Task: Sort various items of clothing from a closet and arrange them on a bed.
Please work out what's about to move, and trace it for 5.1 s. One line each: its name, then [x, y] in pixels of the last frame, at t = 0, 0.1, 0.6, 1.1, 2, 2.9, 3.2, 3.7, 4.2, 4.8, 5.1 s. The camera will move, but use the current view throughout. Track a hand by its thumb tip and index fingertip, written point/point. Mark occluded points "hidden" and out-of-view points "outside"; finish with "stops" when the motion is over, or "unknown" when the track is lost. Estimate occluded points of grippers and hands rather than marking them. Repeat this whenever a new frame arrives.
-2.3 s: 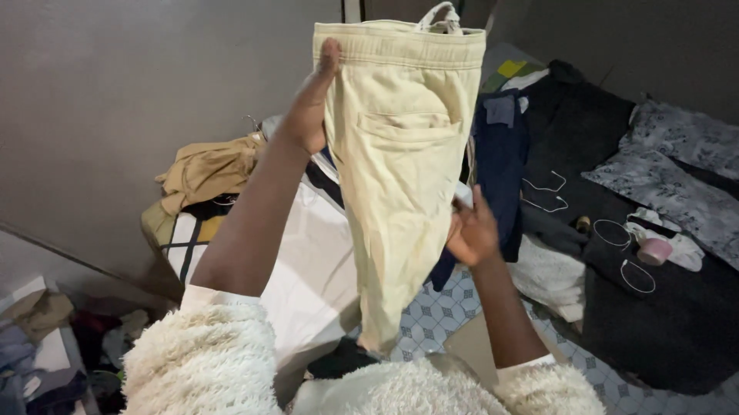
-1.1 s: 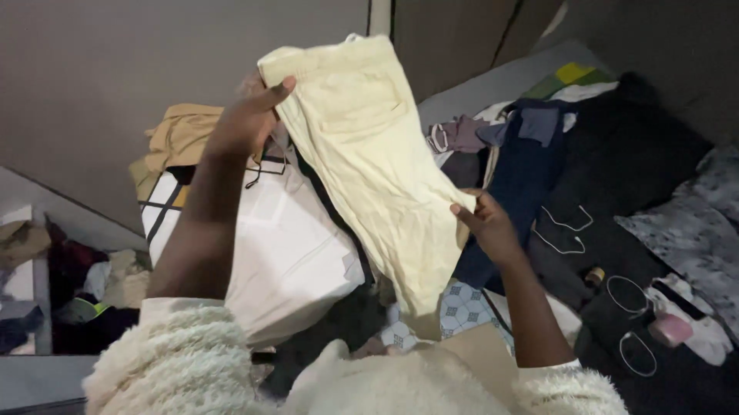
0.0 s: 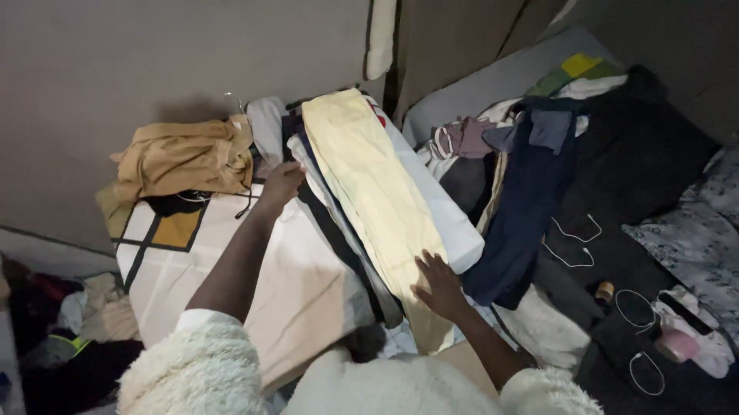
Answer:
pale yellow trousers: [381, 202] [363, 141] stops
left hand: [306, 171]/[303, 169] [293, 180]/[294, 172] [208, 289]/[207, 277] outside outside outside outside outside outside outside outside
right hand: [413, 289]/[419, 259] [418, 293]/[420, 264] [433, 250]/[421, 233] [394, 240]/[350, 234] [176, 337]/[153, 323] [32, 270]/[19, 273] outside outside outside outside outside

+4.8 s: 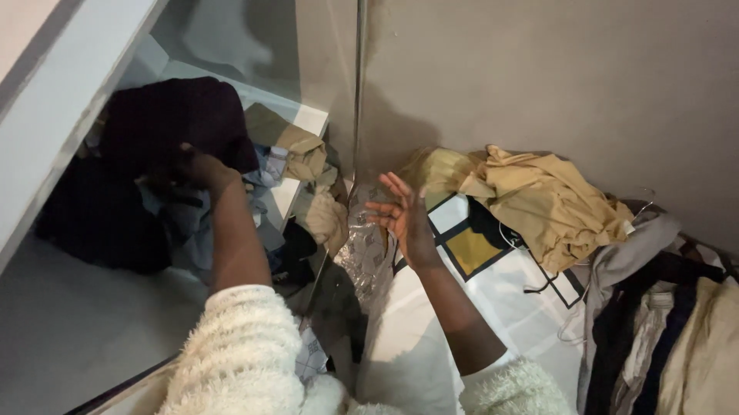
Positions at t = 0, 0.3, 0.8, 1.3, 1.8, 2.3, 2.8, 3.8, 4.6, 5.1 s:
dark maroon trousers: [179, 127] [197, 119] [453, 256] [560, 336] outside outside outside outside outside outside
left hand: [180, 143]/[185, 135] [201, 154]/[182, 158] [411, 309]/[415, 294] [415, 332]/[425, 334] [481, 401]/[507, 375] outside/[496, 412] outside outside outside outside
right hand: [420, 194]/[390, 172] [438, 212]/[404, 187] [492, 269]/[479, 241] [595, 391]/[603, 340] outside outside outside outside outside outside

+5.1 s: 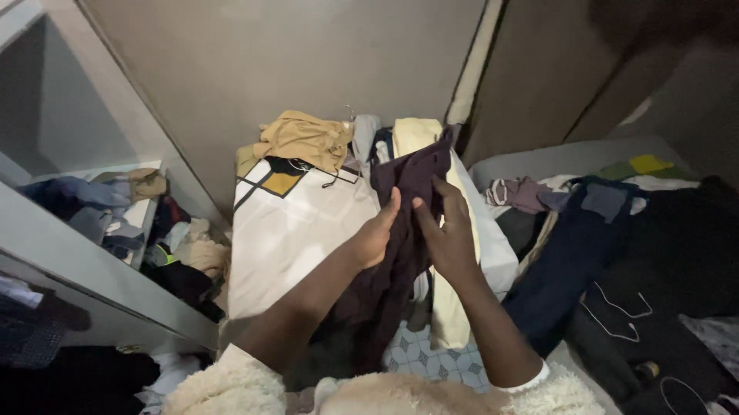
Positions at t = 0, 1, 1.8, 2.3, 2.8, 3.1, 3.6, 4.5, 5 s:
dark maroon trousers: [395, 259] [479, 197] [477, 266] [426, 287] [477, 277] [542, 278] [591, 312] [728, 342] [718, 298]
left hand: [391, 195]/[425, 198] [396, 90]/[398, 87] [372, 109]/[386, 109] [495, 226]/[518, 205] [456, 233]/[466, 218] [443, 246]/[443, 281] [482, 261]/[491, 259] [734, 290]/[718, 269] outside/[738, 247]
right hand: [416, 202]/[434, 180] [690, 190]/[690, 179] outside [520, 232]/[528, 225] [566, 244]/[600, 233] [678, 254]/[690, 243] outside outside outside

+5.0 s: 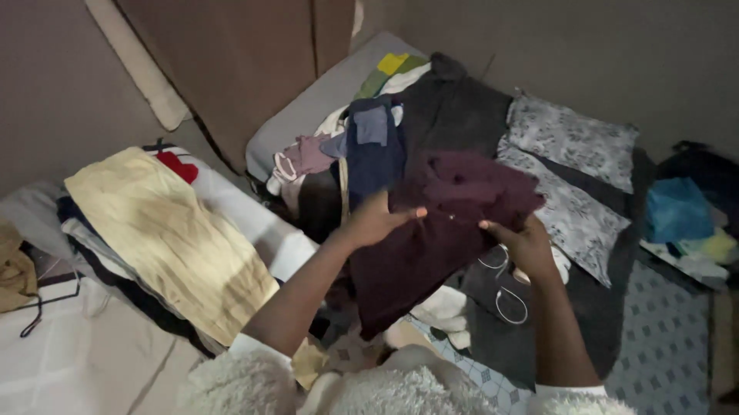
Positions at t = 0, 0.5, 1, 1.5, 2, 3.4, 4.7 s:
dark maroon trousers: [433, 231] [411, 137] [391, 160] [396, 146] [396, 146] hidden hidden
left hand: [423, 213]/[415, 188] [400, 87]/[382, 69] [348, 124]/[333, 124] [308, 118]/[307, 118] [191, 272]/[189, 261] outside unknown
right hand: [487, 226]/[493, 216] [451, 94]/[454, 82] [422, 100]/[422, 100] [441, 73]/[418, 80] [335, 113]/[309, 126] outside outside

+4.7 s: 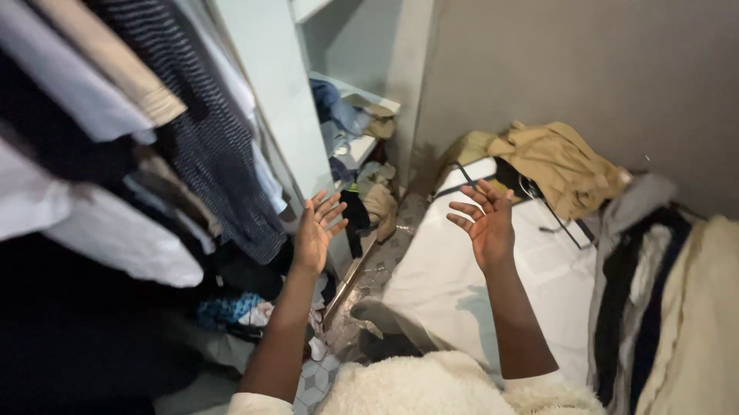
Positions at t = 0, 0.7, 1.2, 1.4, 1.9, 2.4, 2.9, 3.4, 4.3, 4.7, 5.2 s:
inside-out blue jeans: [335, 144] [335, 144] [335, 144] [335, 144] [335, 144] [313, 144] [327, 107] [446, 102] [544, 180] [495, 176] [417, 85]
left hand: [305, 204]/[325, 191] [365, 174]/[381, 171] [383, 166]/[388, 169] [379, 159]/[379, 160] [344, 158]/[326, 160] [323, 154]/[323, 169] [335, 116]/[331, 123] [507, 150]/[500, 145] [484, 189]/[469, 154] [473, 163]/[474, 128] [406, 95]/[365, 72]
right hand: [512, 195]/[480, 184] [522, 166]/[493, 157] [502, 151]/[475, 148] [496, 143]/[471, 141] [467, 125]/[444, 127] [462, 126]/[441, 133] [447, 138]/[438, 142] [431, 152]/[441, 135] [517, 176]/[516, 166] [518, 179]/[511, 171] [490, 158]/[481, 157]

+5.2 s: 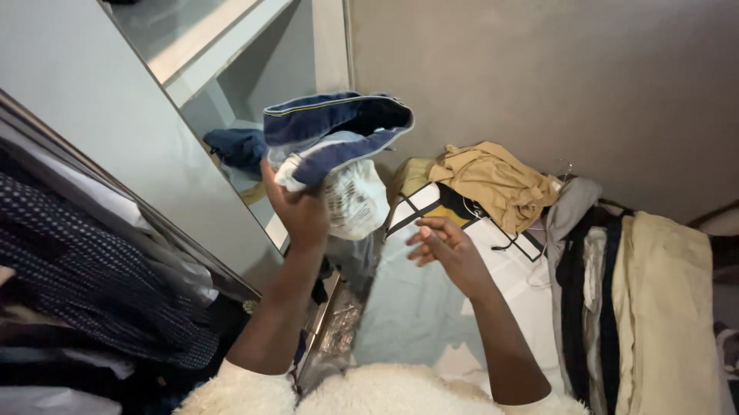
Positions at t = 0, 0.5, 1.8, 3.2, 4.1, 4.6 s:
inside-out blue jeans: [337, 161] [373, 261] outside outside outside outside
left hand: [325, 177]/[277, 158] [381, 273]/[373, 242] [341, 275]/[342, 269] outside/[478, 403] outside outside
right hand: [427, 231]/[419, 225] [419, 249]/[402, 249] outside outside outside outside

